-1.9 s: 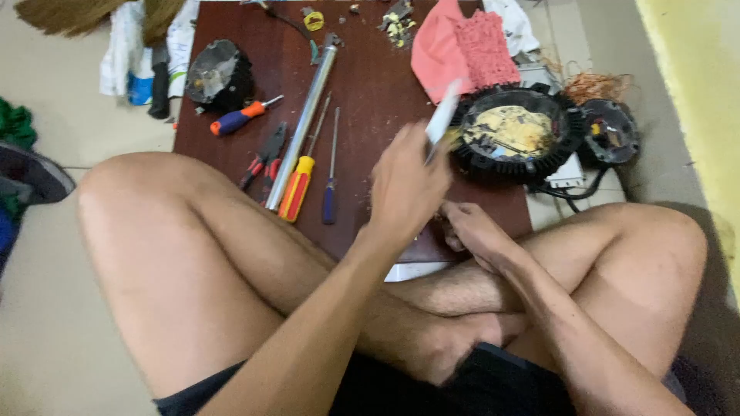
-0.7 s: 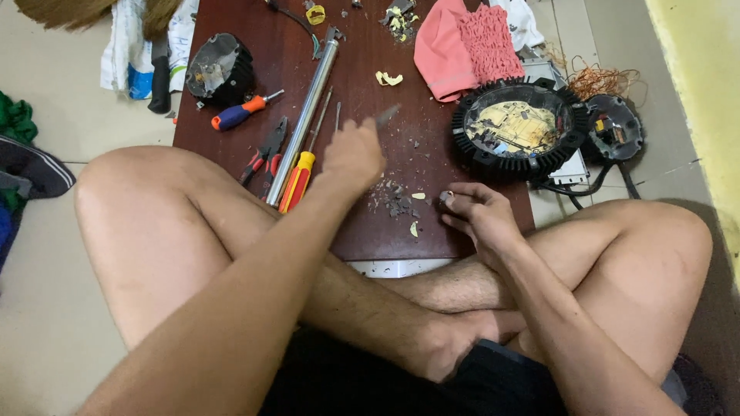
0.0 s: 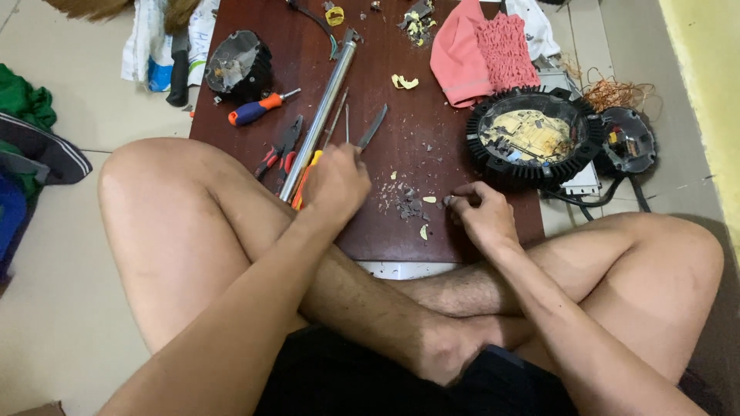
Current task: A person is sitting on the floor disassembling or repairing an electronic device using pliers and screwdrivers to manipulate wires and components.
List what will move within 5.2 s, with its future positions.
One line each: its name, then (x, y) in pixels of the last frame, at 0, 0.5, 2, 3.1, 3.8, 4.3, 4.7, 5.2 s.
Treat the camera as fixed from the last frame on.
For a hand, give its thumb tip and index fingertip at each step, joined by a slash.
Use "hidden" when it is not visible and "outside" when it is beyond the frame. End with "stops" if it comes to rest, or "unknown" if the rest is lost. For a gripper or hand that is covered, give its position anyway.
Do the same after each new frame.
stubby blue and orange screwdriver: (258, 109) (258, 109) (423, 216) (436, 217) (439, 219) (429, 208) stops
left hand: (360, 165)/(354, 165) (304, 143)/(292, 139) (423, 220)/(415, 223) (435, 219)/(435, 219) (435, 218)/(435, 220) (427, 220)/(437, 207) (427, 208)/(425, 207) (431, 215)/(431, 208)
right hand: (454, 203)/(454, 196) (451, 204)/(453, 197) (439, 215)/(447, 202) (445, 213)/(448, 202) stops

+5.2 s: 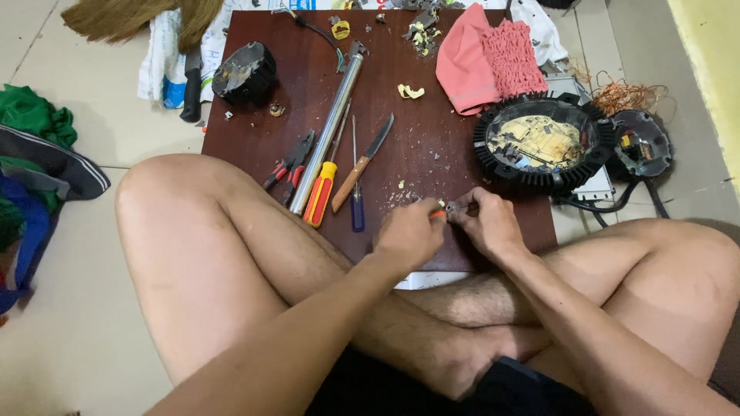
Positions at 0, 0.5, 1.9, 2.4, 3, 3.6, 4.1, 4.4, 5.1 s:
stubby blue and orange screwdriver: (435, 216) (409, 195) (373, 207) (373, 207) (373, 207) (373, 207) (373, 207) (373, 207) (427, 224)
small copper coil component: (451, 209) (444, 207) (439, 219) (444, 216) (439, 216) (439, 222) (457, 210) (458, 208) (452, 209)
left hand: (437, 222)/(438, 215) (426, 207)/(417, 193) (442, 234)/(442, 210) (444, 227)/(439, 204) (438, 224)/(435, 204) (432, 218)/(442, 210) (378, 189)/(370, 173) (371, 198)/(364, 181) (421, 237)/(412, 242)
right hand: (458, 219)/(459, 209) (443, 220)/(452, 206) (445, 220)/(440, 223) (458, 215)/(449, 220) (448, 216)/(442, 209) (444, 217)/(441, 217) (460, 208)/(461, 202) (460, 210)/(463, 199) (453, 218)/(456, 204)

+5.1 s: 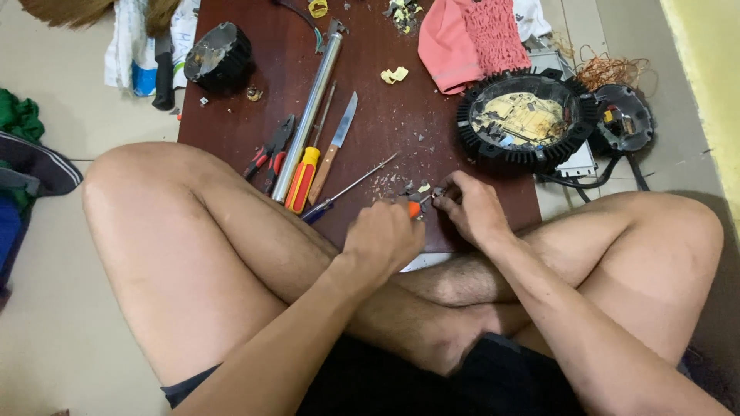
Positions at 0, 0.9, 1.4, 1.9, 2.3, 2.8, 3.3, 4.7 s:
stubby blue and orange screwdriver: (412, 210) (421, 216) (425, 209) (374, 179) (391, 201) stops
red and black pliers: (272, 150) (272, 150) (272, 150) (272, 150) (272, 150) (272, 150) (255, 162) (412, 185)
small copper coil component: (437, 194) (434, 197) (434, 195) (432, 197) (436, 199) (451, 183) stops
left hand: (406, 224)/(398, 229) (423, 222)/(424, 222) (432, 211)/(436, 217) (380, 200)/(375, 183) (351, 167)/(341, 160) (321, 153)/(308, 158) (308, 139)/(293, 128) (391, 207)/(386, 196)
right hand: (438, 203)/(441, 189) (435, 206)/(440, 195) (439, 205)/(440, 196) (433, 200)/(438, 196) (434, 207)/(443, 195) (452, 180)/(454, 180) (455, 182)/(457, 176) (457, 182)/(458, 173)

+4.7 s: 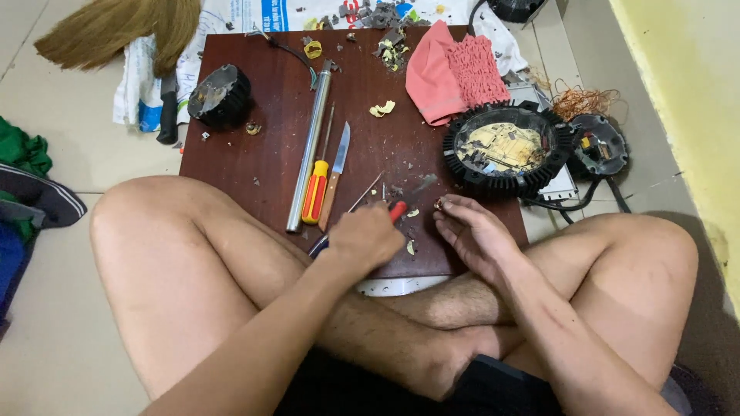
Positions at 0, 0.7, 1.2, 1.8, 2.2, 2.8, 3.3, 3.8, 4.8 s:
red and black pliers: (400, 208) (408, 214) (401, 213) (402, 217) (409, 197) (427, 198) (427, 196) (438, 206) (419, 200)
small copper coil component: (439, 206) (440, 201) (436, 208) (431, 214) (426, 156) hidden hidden hidden (455, 192)
left hand: (383, 229)/(379, 219) (390, 236)/(391, 210) (387, 220)/(389, 191) (394, 228)/(389, 203) (413, 223)/(391, 209) (435, 216)/(425, 204) (435, 210)/(425, 202) (438, 230)/(432, 219) (411, 210)/(411, 195)
right hand: (445, 204)/(446, 196) (447, 206)/(449, 198) (448, 205)/(449, 202) (438, 208)/(445, 206) (425, 257)/(404, 214) (394, 273)/(412, 218) (401, 262)/(421, 222) (406, 275)/(411, 247) (459, 189)/(457, 195)

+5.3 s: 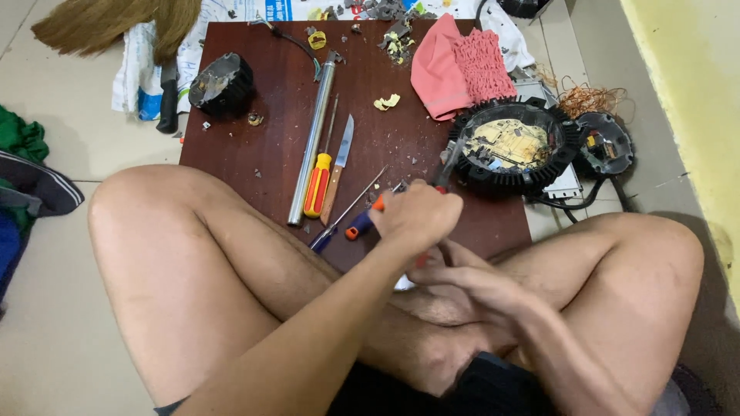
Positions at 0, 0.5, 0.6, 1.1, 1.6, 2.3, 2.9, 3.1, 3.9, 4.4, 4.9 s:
red and black pliers: (437, 193) (439, 200) (435, 203) (429, 201) (449, 184) (432, 191) (428, 192) (430, 194) (435, 204) (423, 206) (422, 210)
small copper coil component: hidden hidden hidden hidden hidden (469, 184) (469, 204) (472, 204) (472, 184) (466, 201) (458, 217)
left hand: (444, 203)/(426, 198) (441, 221)/(433, 214) (437, 226)/(430, 220) (434, 222)/(430, 220) (456, 203)/(444, 198) (412, 205)/(411, 185) (416, 213)/(419, 180) (417, 213)/(418, 183) (422, 222)/(407, 221) (406, 210)/(406, 194) (409, 209)/(409, 195)
right hand: (416, 275)/(414, 234) (408, 280)/(408, 230) (406, 286)/(412, 234) (403, 270)/(424, 236) (402, 264)/(409, 234) (484, 179)/(457, 193) (477, 198)/(463, 202) (482, 197)/(465, 200) (487, 188)/(480, 184) (478, 198)/(475, 197) (469, 217)/(467, 212)

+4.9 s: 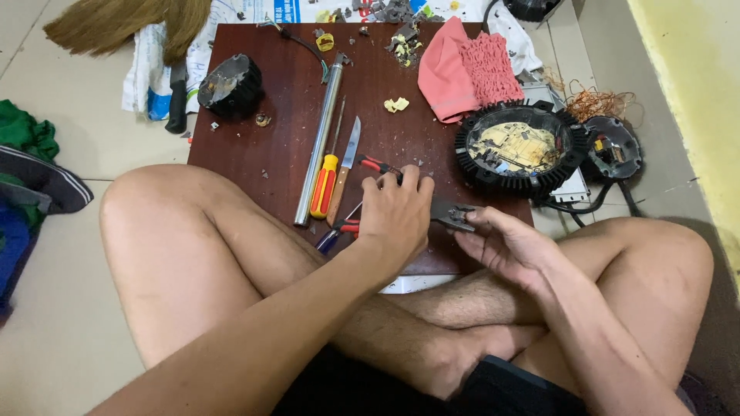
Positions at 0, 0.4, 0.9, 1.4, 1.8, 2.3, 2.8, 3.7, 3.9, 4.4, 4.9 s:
red and black pliers: (425, 209) (425, 214) (418, 219) (418, 213) (418, 218) (417, 221) (412, 195) (466, 172) (457, 185) (445, 192) (442, 189)
small copper coil component: (461, 216) (461, 221) (450, 222) (450, 219) (448, 220) (447, 223) (431, 140) (496, 128) (480, 142) (474, 161) (474, 164)
left hand: (412, 209)/(413, 194) (414, 217)/(417, 203) (413, 230)/(408, 203) (402, 217)/(410, 183) (410, 211)/(405, 200) (406, 222)/(404, 211) (430, 205)/(416, 208) (476, 198)/(468, 198) (462, 208)/(454, 209) (434, 214)/(423, 209) (433, 212)/(421, 190)
right hand: (473, 216)/(470, 212) (471, 222)/(464, 213) (460, 220)/(461, 213) (462, 220)/(465, 215) (460, 218)/(463, 213) (460, 222)/(455, 217) (457, 223)/(446, 205) (399, 253)/(422, 207) (408, 262)/(418, 219) (482, 172)/(479, 165) (485, 173)/(476, 169)

